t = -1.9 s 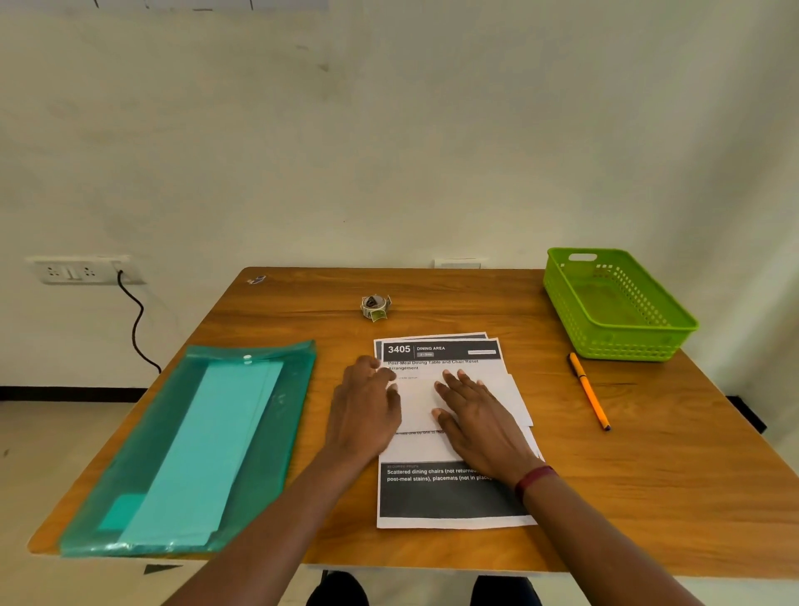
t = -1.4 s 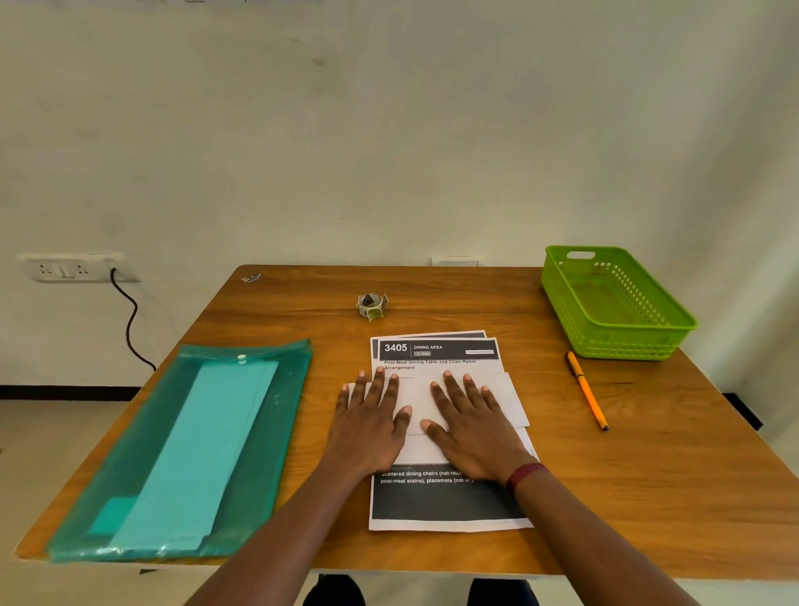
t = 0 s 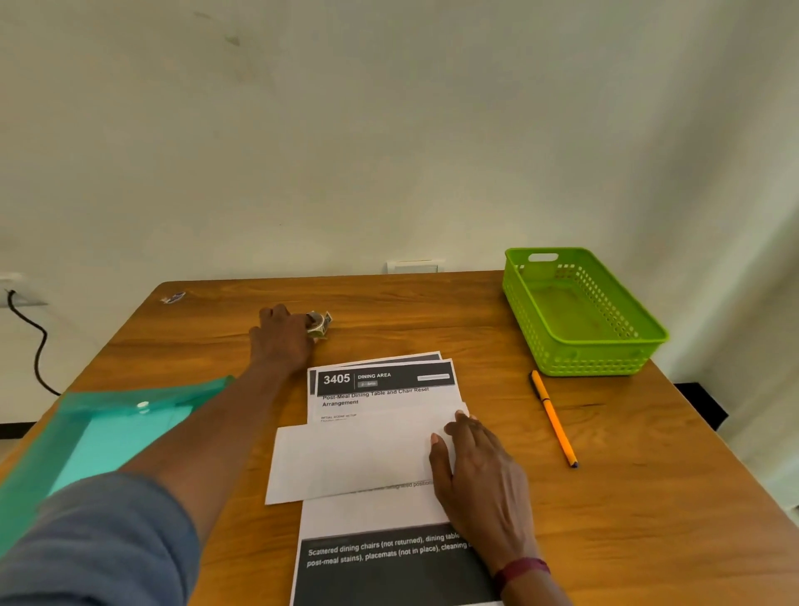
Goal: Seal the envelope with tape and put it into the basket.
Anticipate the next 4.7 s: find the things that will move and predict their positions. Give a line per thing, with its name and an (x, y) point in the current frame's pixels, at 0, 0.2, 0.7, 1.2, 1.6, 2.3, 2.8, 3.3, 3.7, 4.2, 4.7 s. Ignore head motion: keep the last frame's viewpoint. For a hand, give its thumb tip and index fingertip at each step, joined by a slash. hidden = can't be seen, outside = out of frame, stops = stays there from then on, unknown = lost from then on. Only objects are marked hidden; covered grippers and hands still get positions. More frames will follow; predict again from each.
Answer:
small tape roll: (316, 326) (309, 322) (348, 367) (360, 445) (355, 449) (368, 450) (362, 444) (341, 433) stops
green piece of tape: hidden hidden hidden (369, 442) (367, 444) (378, 450) (401, 435) (452, 406) (458, 409) stops
left hand: (313, 335)/(308, 316) (311, 333)/(304, 320) (357, 380)/(353, 370) (371, 453)/(366, 460) (370, 451)/(365, 461) (374, 459)/(373, 459) (362, 447)/(366, 450) (345, 436)/(352, 431) stops
right hand: (436, 445)/(448, 439) (435, 446)/(447, 441) (435, 450)/(446, 436) (430, 448)/(434, 428) (385, 444)/(384, 418) (393, 447)/(390, 438) (411, 433)/(410, 426) (464, 405)/(464, 392) (465, 399)/(463, 399) (465, 402)/(461, 401) (462, 405)/(459, 406)

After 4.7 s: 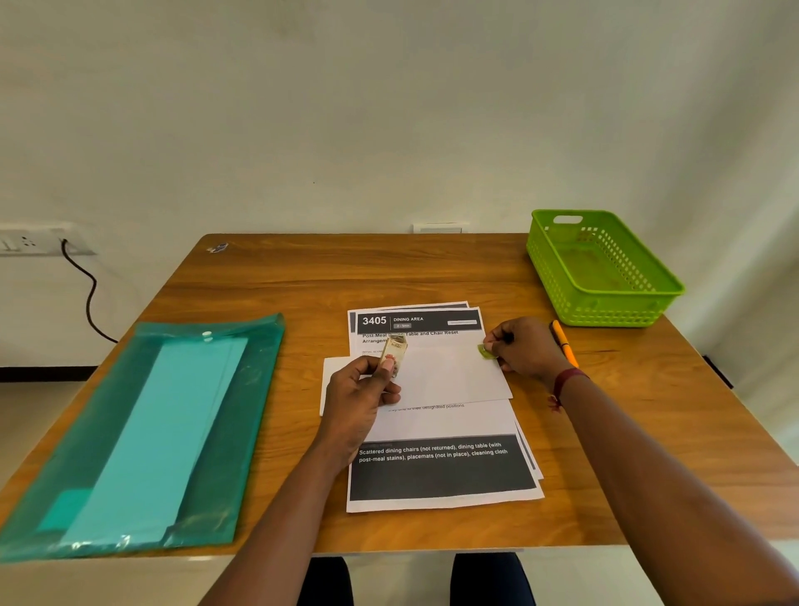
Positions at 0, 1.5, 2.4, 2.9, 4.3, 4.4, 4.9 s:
small tape roll: (392, 354) (400, 358) (402, 360) (391, 349) (324, 293) stops
left hand: (390, 363)/(393, 360) (397, 364)/(400, 372) (399, 366)/(400, 370) (390, 361)/(387, 357) (358, 353)/(355, 335) (371, 376)/(373, 362) (350, 390)/(352, 372)
right hand: (488, 347)/(486, 347) (487, 351)/(485, 345) (468, 366)/(496, 323) (409, 382)/(405, 365) (413, 410)/(410, 393) (412, 407)/(410, 392) (410, 400)/(408, 383)

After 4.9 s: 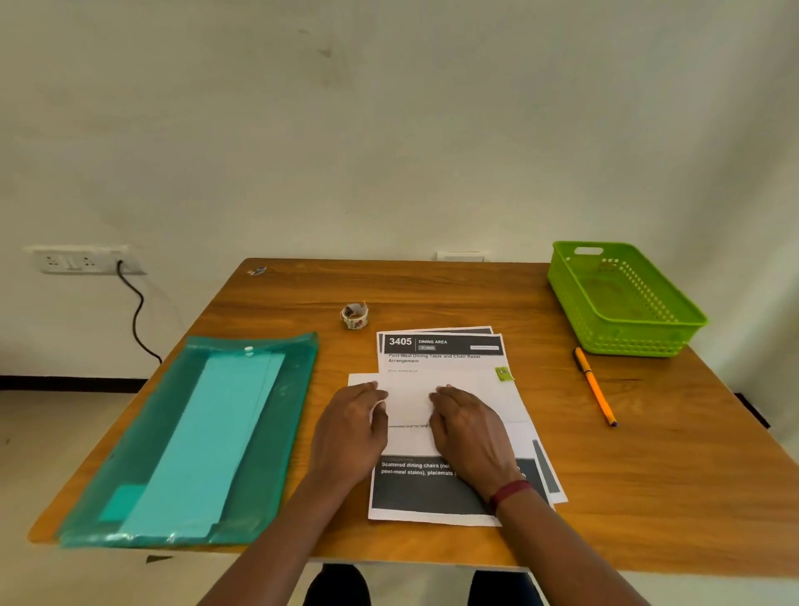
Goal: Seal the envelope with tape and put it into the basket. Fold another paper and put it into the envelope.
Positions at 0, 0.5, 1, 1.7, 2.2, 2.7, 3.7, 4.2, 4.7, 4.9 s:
white envelope: (424, 400) (424, 400) (436, 385) (461, 348) (584, 307) (626, 278) (617, 298) stops
green piece of tape: (503, 374) (503, 374) (497, 373) (523, 296) (573, 234) (589, 240) hidden hidden hidden hidden
left hand: (380, 406)/(382, 389) (377, 400)/(350, 376) (373, 359)/(358, 364) (392, 354)/(388, 348) (549, 355)/(540, 355) (629, 314)/(595, 302) (635, 318)/(602, 290) (570, 382)/(560, 331) (418, 407)/(409, 368) (395, 395)/(391, 367)
right hand: (437, 418)/(435, 402) (424, 414)/(433, 388) (421, 417)/(428, 392) (442, 380)/(441, 382) (600, 336)/(607, 326) (657, 293)/(668, 293) (642, 304)/(649, 309) (571, 367)/(580, 329) (473, 415)/(478, 376) (464, 412)/(465, 383)

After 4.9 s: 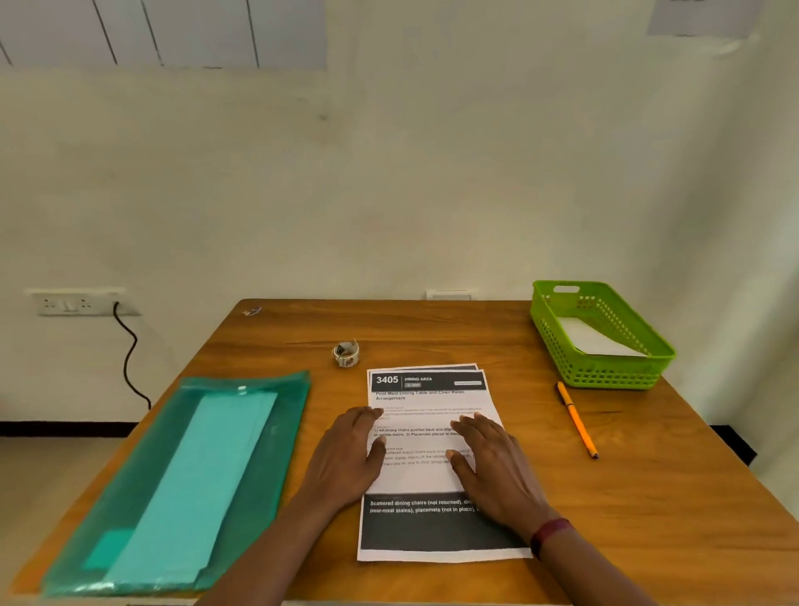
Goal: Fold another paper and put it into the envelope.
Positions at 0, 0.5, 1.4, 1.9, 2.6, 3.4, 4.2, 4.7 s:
printed paper headed 3405: (432, 452) (446, 452) (435, 452) (438, 454) (440, 463) (426, 472) stops
left hand: (384, 432)/(381, 404) (411, 406)/(394, 372) (410, 417)/(393, 356) (415, 416)/(396, 359) (398, 409)/(396, 393) (413, 427)/(405, 397) (396, 423)/(372, 391) (401, 427)/(383, 386)
right hand: (451, 448)/(452, 419) (452, 412)/(452, 377) (453, 439)/(444, 360) (450, 438)/(446, 346) (448, 438)/(453, 372) (428, 429)/(426, 399) (441, 438)/(456, 398) (440, 439)/(455, 397)

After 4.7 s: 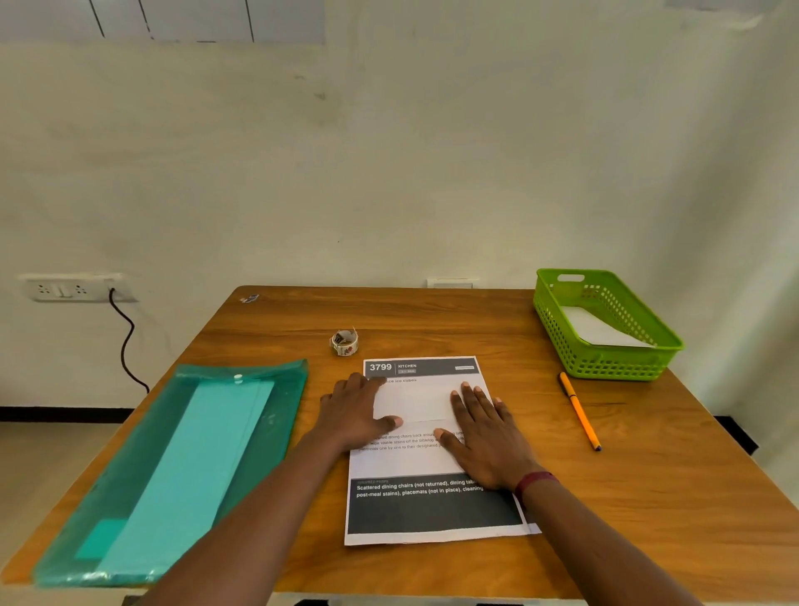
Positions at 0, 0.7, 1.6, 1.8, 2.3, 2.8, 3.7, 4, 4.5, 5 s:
printed paper headed 3405: (424, 457) (426, 458) (424, 453) (426, 447) (429, 441) (421, 444) (421, 443) (425, 438) stops
left hand: (399, 417)/(381, 375) (400, 424)/(384, 387) (402, 407)/(394, 377) (400, 394)/(394, 386) (396, 431)/(395, 414) (409, 437)/(406, 398) (388, 428)/(370, 388) (393, 428)/(375, 385) (395, 427)/(377, 385) (386, 415)/(376, 378)
right hand: (440, 429)/(455, 388) (440, 430)/(454, 389) (451, 412)/(461, 361) (460, 402)/(456, 370) (466, 427)/(452, 402) (421, 448)/(433, 399) (443, 439)/(456, 399) (448, 427)/(454, 397) (447, 428)/(454, 380) (453, 420)/(457, 389)

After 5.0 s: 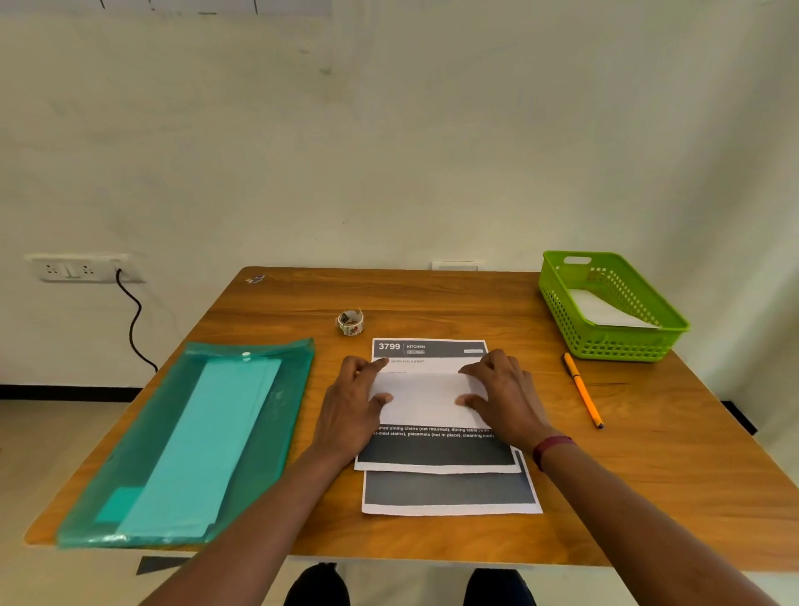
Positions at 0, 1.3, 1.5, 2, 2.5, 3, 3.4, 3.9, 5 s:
printed paper headed 3405: (431, 415) (429, 404) (428, 404) (421, 404) (423, 402) (428, 403) (428, 403) (429, 402) (414, 404)
left hand: (392, 392)/(382, 356) (403, 421)/(401, 385) (403, 420)/(405, 387) (416, 415)/(415, 388) (415, 414)/(398, 375) (417, 416)/(401, 378) (417, 421)/(400, 364) (415, 424)/(397, 368) (371, 388)/(356, 360)
right hand: (458, 398)/(463, 368) (452, 428)/(457, 383) (446, 424)/(453, 384) (429, 421)/(431, 380) (433, 423)/(445, 377) (443, 420)/(459, 376) (448, 422)/(455, 379) (444, 428)/(453, 367) (437, 406)/(448, 365)

